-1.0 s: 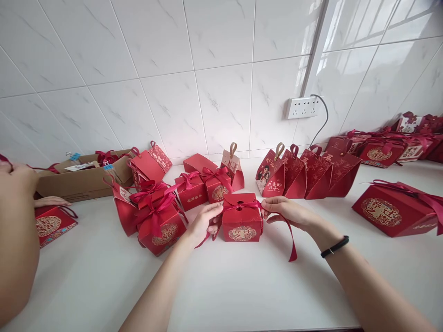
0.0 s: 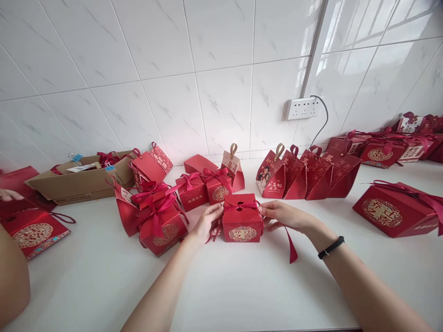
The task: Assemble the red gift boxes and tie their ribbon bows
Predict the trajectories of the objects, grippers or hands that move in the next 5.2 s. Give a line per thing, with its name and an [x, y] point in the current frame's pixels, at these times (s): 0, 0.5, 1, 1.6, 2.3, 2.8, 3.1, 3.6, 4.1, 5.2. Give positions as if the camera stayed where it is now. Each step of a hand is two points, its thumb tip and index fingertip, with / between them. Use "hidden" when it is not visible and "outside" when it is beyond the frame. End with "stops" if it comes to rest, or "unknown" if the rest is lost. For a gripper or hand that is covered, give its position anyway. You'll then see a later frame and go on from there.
red gift box with gold emblem and ribbon: [242, 219] [242, 219] [242, 219] [241, 219] [253, 222] [253, 223] [253, 226] [257, 231] [256, 231] [255, 235]
left hand: [226, 207]/[221, 216] [225, 207]/[221, 215] [225, 206]/[221, 215] [224, 206]/[219, 215] [239, 213]/[231, 224] [234, 211]/[225, 221] [234, 220]/[232, 214] [256, 195]/[259, 201] [247, 199]/[245, 202] [247, 205]/[252, 217]
right hand: [254, 208]/[256, 220] [254, 208]/[258, 220] [255, 207]/[258, 221] [254, 208]/[259, 221] [263, 195]/[255, 201] [257, 197]/[251, 209] [250, 201]/[254, 197] [252, 208]/[247, 208] [251, 202]/[249, 207] [256, 203]/[256, 202]

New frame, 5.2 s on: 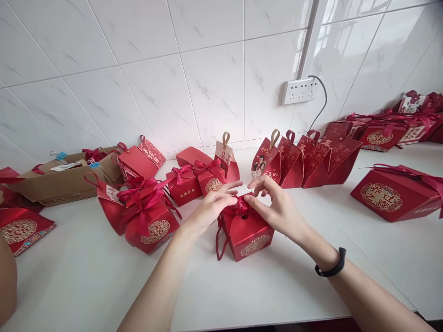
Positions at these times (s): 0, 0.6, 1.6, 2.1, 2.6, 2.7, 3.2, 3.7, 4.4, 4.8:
red gift box with gold emblem and ribbon: [247, 230] [246, 228] [248, 229] [247, 212] [246, 216] [245, 215] [240, 221] [234, 224] stops
left hand: [238, 198]/[244, 210] [230, 195]/[235, 210] [220, 231]/[215, 244] [218, 203]/[217, 217] [240, 200]/[242, 202] [239, 201]/[240, 205] [227, 196]/[234, 200] [233, 215]/[223, 187] [234, 203]/[237, 191] [236, 204]/[239, 192]
right hand: [248, 195]/[248, 194] [244, 198]/[245, 204] [256, 193]/[260, 203] [260, 177]/[261, 191] [258, 211]/[263, 214] [259, 212]/[265, 215] [253, 195]/[256, 201] [250, 225]/[253, 228] [248, 232]/[248, 236] [248, 236]/[256, 243]

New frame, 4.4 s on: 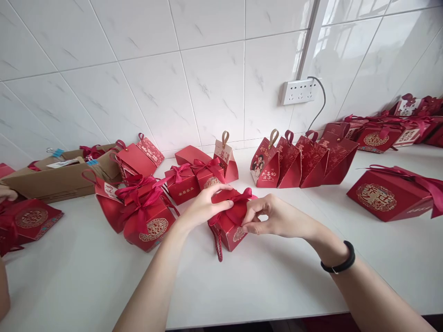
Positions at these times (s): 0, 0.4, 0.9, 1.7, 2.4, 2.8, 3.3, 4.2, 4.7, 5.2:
red gift box with gold emblem and ribbon: [230, 222] [229, 224] [230, 223] [237, 225] [239, 227] stops
left hand: [233, 202]/[236, 190] [234, 202]/[237, 191] [235, 203]/[238, 189] [241, 208]/[241, 198] [242, 211]/[234, 210] [242, 211]/[233, 209] [242, 210]/[234, 209] [240, 201]/[240, 203] [243, 208]/[231, 210] [241, 209]/[231, 211]
right hand: [246, 230]/[246, 234] [246, 234]/[254, 241] [251, 237]/[261, 243] [248, 192]/[256, 201] [249, 186]/[240, 184] [253, 196]/[239, 185] [253, 199]/[255, 204] [266, 232]/[275, 232] [273, 241]/[281, 235] [277, 240]/[286, 231]

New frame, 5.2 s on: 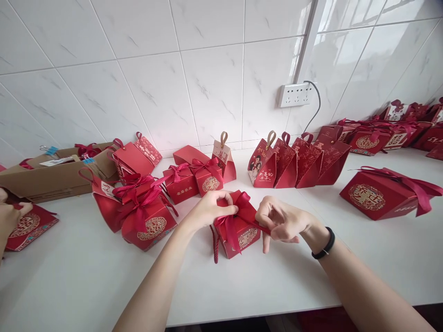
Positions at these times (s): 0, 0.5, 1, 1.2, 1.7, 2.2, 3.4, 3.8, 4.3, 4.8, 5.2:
left hand: [240, 207]/[229, 210] [240, 208]/[234, 210] [237, 207]/[233, 209] [241, 209]/[232, 210] [241, 212]/[231, 212] [241, 211]/[231, 210] [241, 211]/[231, 210] [242, 212]/[231, 210] [241, 213]/[230, 211] [223, 204]/[216, 201] [221, 218]/[211, 219]
right hand: [274, 237]/[283, 228] [295, 282]/[278, 311] [226, 240]/[240, 292] [237, 252]/[249, 290] [248, 272]/[259, 304] [257, 302]/outside [232, 258]/[248, 280] [249, 276]/[252, 289] [238, 196]/[262, 206] [244, 199]/[255, 209] [243, 199]/[253, 210]

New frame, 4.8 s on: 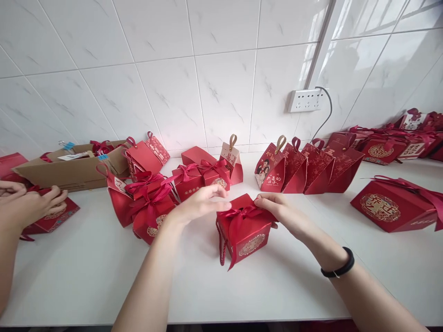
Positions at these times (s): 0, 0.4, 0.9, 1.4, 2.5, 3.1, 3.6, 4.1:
red gift box with gold emblem and ribbon: [244, 229] [245, 230] [242, 230] [241, 231] [251, 225] [248, 187] [253, 181] [254, 181]
left hand: [233, 206]/[225, 202] [230, 219]/[220, 219] [226, 198]/[215, 209] [221, 226]/[206, 229] [227, 219]/[223, 226] [231, 191]/[228, 190] [231, 186]/[224, 186] [240, 198]/[232, 205]
right hand: [253, 201]/[264, 212] [252, 201]/[262, 213] [250, 200]/[258, 212] [256, 206]/[270, 217] [274, 243]/[252, 224] [249, 201]/[264, 165] [255, 194]/[275, 160] [253, 192]/[272, 162]

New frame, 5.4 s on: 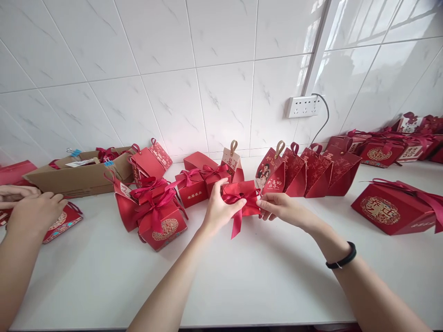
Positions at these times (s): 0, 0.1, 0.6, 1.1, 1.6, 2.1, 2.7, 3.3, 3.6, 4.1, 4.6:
red gift box with gold emblem and ribbon: [241, 199] [241, 199] [241, 199] [242, 199] [246, 200] [246, 200] [247, 198] [246, 202] [248, 203] [255, 188] [253, 190]
left hand: [244, 198]/[228, 179] [244, 199]/[229, 180] [243, 198]/[229, 180] [242, 196]/[229, 182] [237, 197]/[235, 190] [231, 190]/[229, 196] [235, 194]/[231, 199] [241, 195]/[239, 192] [243, 199]/[244, 200] [239, 203]/[246, 205] [250, 214]/[248, 220]
right hand: [254, 200]/[259, 211] [253, 203]/[260, 212] [257, 218]/[271, 225] [264, 236]/[278, 238] [255, 190]/[257, 197] [259, 188]/[264, 201] [263, 185]/[263, 189] [250, 201]/[248, 196] [252, 215]/[253, 176] [254, 206]/[266, 166] [258, 204]/[264, 169]

